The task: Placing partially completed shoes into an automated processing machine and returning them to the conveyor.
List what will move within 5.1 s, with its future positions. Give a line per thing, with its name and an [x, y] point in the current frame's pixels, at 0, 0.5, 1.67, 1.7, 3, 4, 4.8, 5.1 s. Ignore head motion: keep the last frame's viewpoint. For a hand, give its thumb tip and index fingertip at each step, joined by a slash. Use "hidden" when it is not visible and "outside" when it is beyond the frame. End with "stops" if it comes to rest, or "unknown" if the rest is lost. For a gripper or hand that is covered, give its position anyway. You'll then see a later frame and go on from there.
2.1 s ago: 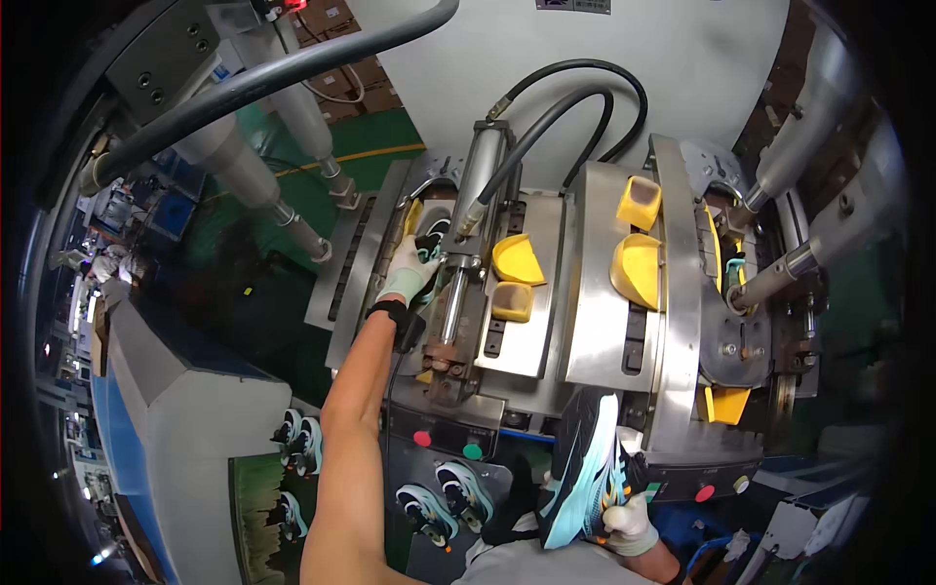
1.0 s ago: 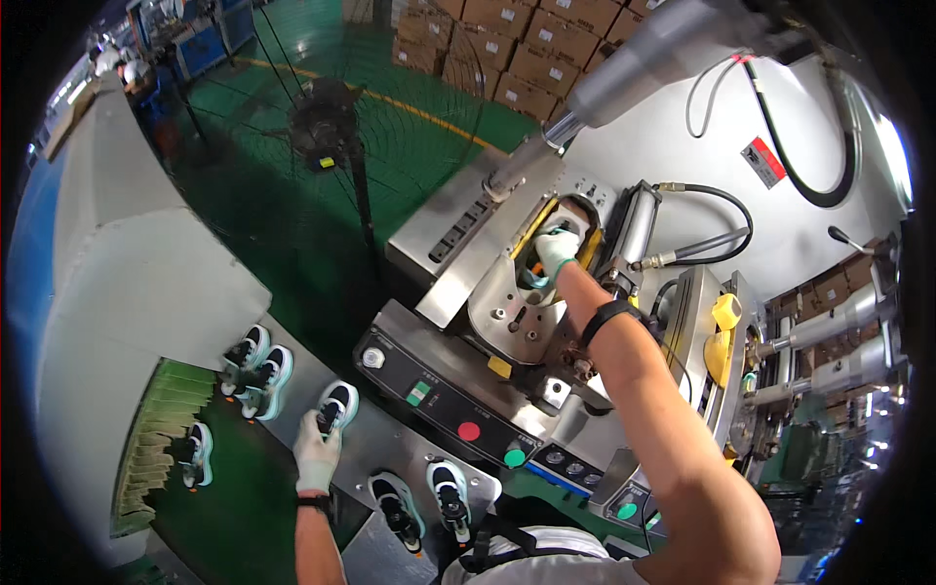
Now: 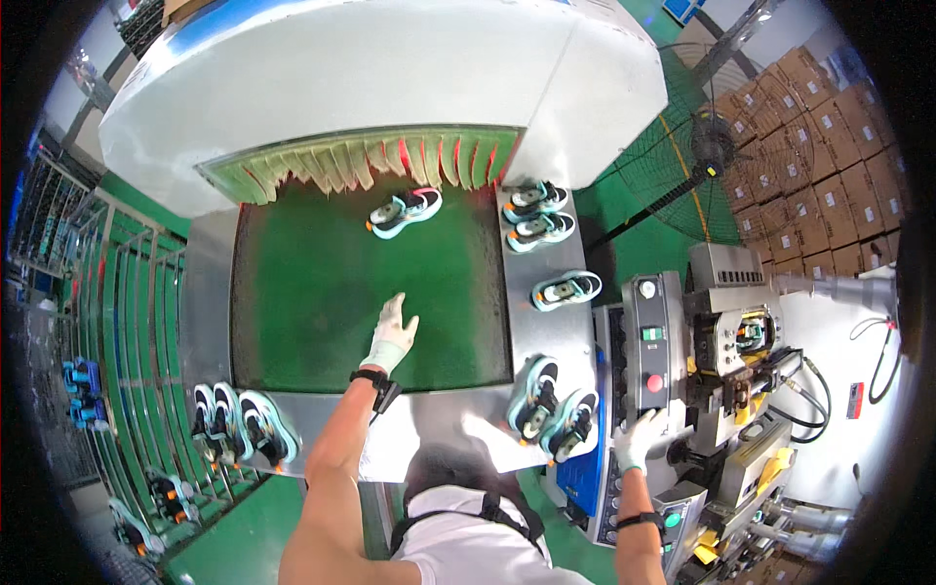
black and turquoise sneaker: [566, 290] [566, 290] [566, 290] [566, 290] [566, 290] [581, 282] [586, 507] outside
black and turquoise sneaker: [405, 211] [415, 208] outside outside [731, 489] hidden [758, 532] hidden
black and turquoise sneaker: [761, 518] [761, 518] [761, 518] [761, 518] [600, 489] [573, 328] [591, 536] outside
left hand: [414, 316]/[399, 291] [413, 225]/[408, 201] [705, 538]/[722, 523] [707, 537]/[724, 522] [561, 487]/[551, 465] [563, 306]/[574, 274] [534, 495]/[537, 481] outside
right hand: [621, 431]/[660, 411] [579, 464]/[615, 449] outside outside [715, 478]/[711, 481] [574, 347]/[592, 357] [574, 536]/[577, 524] outside

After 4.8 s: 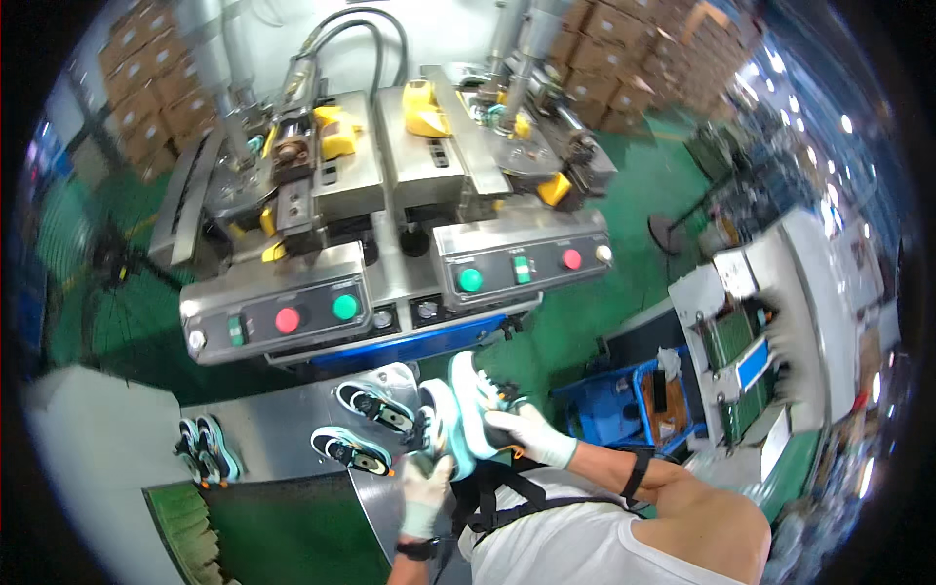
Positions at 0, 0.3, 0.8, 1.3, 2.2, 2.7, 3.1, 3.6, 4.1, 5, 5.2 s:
black and turquoise sneaker: [439, 427] [648, 370] [756, 310] [753, 317] hidden hidden hidden hidden hidden hidden hidden
black and turquoise sneaker: [483, 404] [674, 377] [759, 392] [776, 365] hidden hidden hidden hidden hidden hidden hidden
black and turquoise sneaker: [376, 407] [376, 407] [376, 407] [376, 407] [362, 410] [366, 429] stops
left hand: [445, 460]/[432, 453] [603, 406]/[590, 384] [737, 340]/[741, 316] [460, 446]/[445, 438] [346, 446]/[339, 431] [375, 451]/[344, 444] [446, 409]/[432, 404] [465, 503]/[455, 504] outside outside outside
right hand: [489, 412]/[479, 401] [662, 389]/[653, 381] [759, 383]/[758, 388] [616, 342]/[610, 309] [375, 396]/[359, 395] [384, 410]/[363, 401] [335, 362]/[332, 351] [356, 460]/[337, 453] [456, 392]/[442, 389] [446, 456]/[433, 449] [444, 449]/[431, 441]

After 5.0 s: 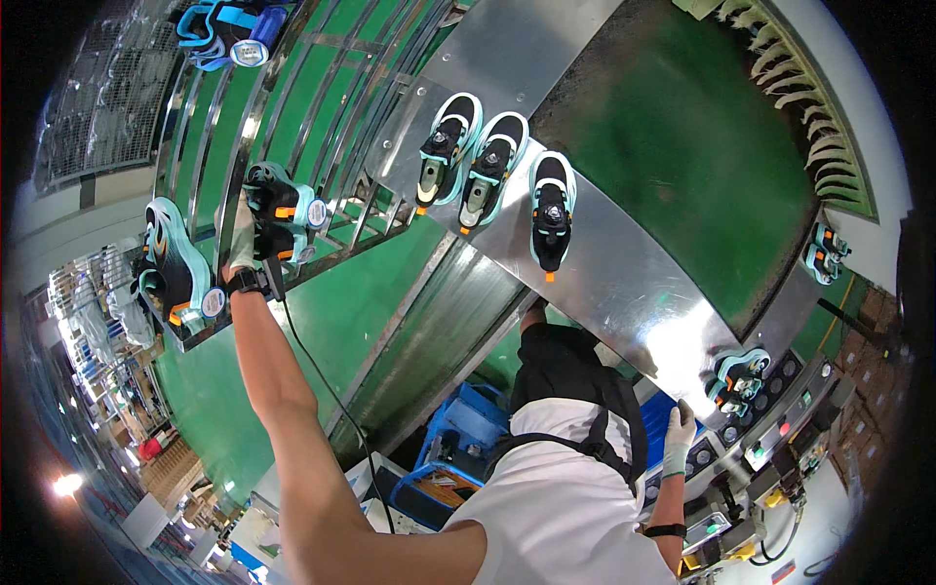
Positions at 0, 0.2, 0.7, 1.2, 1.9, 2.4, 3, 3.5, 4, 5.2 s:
black and turquoise sneaker: [551, 211] [551, 211] [551, 211] [551, 211] [551, 211] [551, 211] [550, 207] [662, 315] [694, 387] [680, 446]
left hand: [242, 194]/[241, 190] [270, 200]/[260, 187] [251, 223]/[251, 213] [249, 234]/[250, 227] [244, 235]/[236, 228] [353, 256]/[330, 237] [561, 257]/[539, 232] [654, 352]/[640, 320] [692, 372]/[701, 340] [675, 461]/[690, 447]
right hand: [674, 409]/[680, 400] [676, 411]/[682, 402] [678, 414]/[684, 406] [683, 400]/[687, 391] [680, 412]/[684, 405] [679, 396]/[683, 389] [662, 417]/[666, 412] [695, 386]/[681, 361] [715, 400]/[696, 383] [692, 472]/[673, 434]

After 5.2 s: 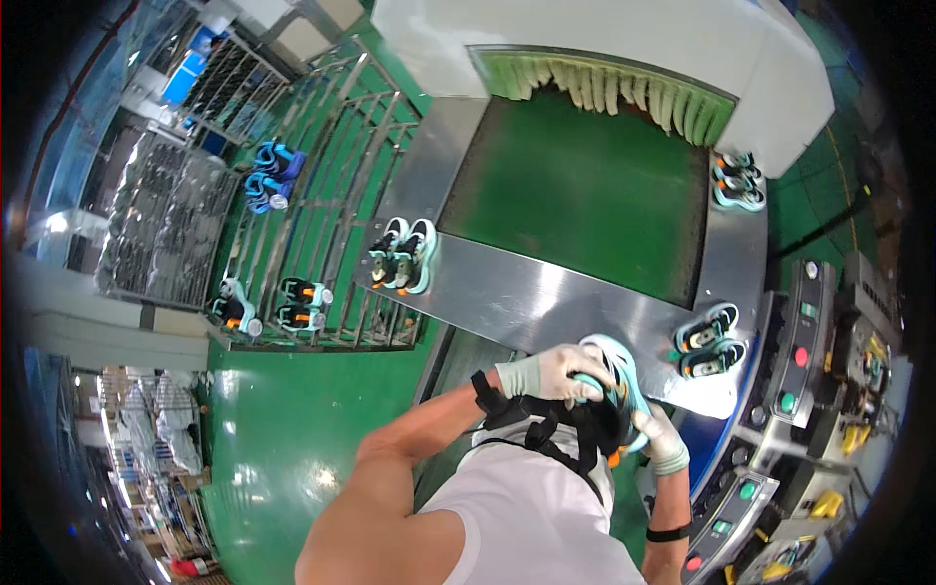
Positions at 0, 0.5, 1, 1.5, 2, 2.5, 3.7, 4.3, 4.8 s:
black and turquoise sneaker: [875, 365] [875, 365] [875, 365] [875, 365] [875, 365] [857, 353] [678, 255] [626, 273] [644, 248]
black and turquoise sneaker: hidden hidden hidden [795, 550] [795, 550] [766, 555] [778, 535] [750, 258] [735, 213]
black and turquoise sneaker: [611, 395] [387, 250] hidden hidden hidden hidden hidden hidden hidden
left hand: [594, 400]/[612, 384] [380, 264]/[370, 252] [248, 214]/[236, 212] [593, 296]/[617, 270] [850, 333]/[864, 324] [853, 360]/[862, 348] [665, 270]/[653, 238] [610, 294]/[607, 266] [632, 267]/[626, 243]
right hand: [639, 415]/[617, 400] [636, 351]/[637, 346] [660, 389]/[665, 397] [680, 400]/[687, 398] [774, 570]/[770, 575] [774, 542]/[770, 547] [778, 544]/[777, 536] [742, 263]/[744, 266] [732, 213]/[730, 230]

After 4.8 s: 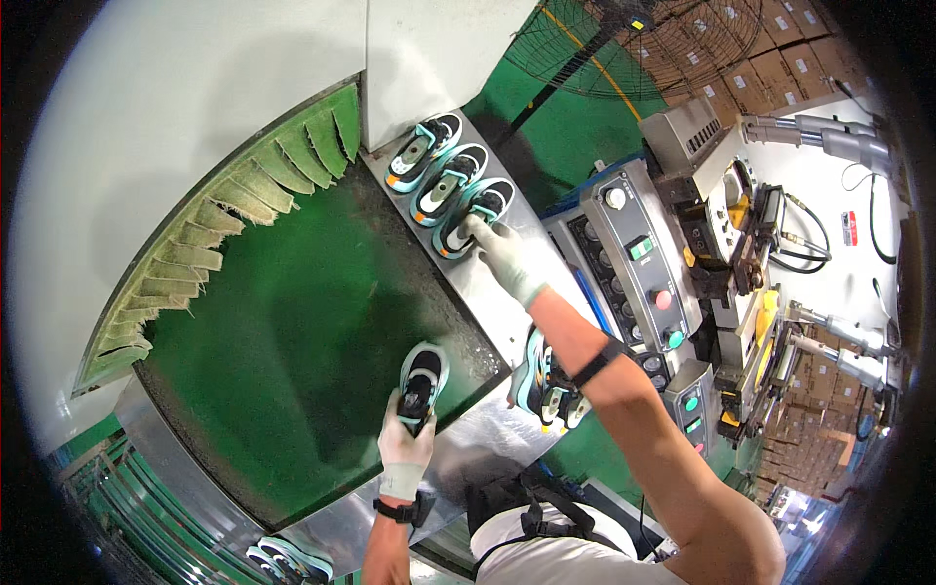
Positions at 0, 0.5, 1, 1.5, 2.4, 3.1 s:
black and turquoise sneaker: [420, 386] [504, 248] [493, 252] stops
left hand: [430, 415]/[397, 393] [500, 276]/[480, 236] [462, 456]/[437, 439] [502, 520]/[494, 517] [432, 525]/[429, 521] [478, 467]/[472, 463]
right hand: [472, 221]/[478, 224] [607, 413]/[617, 389] [584, 435]/[586, 420] [569, 393]/[568, 393] [554, 443]/[549, 435] [561, 469]/[559, 470]

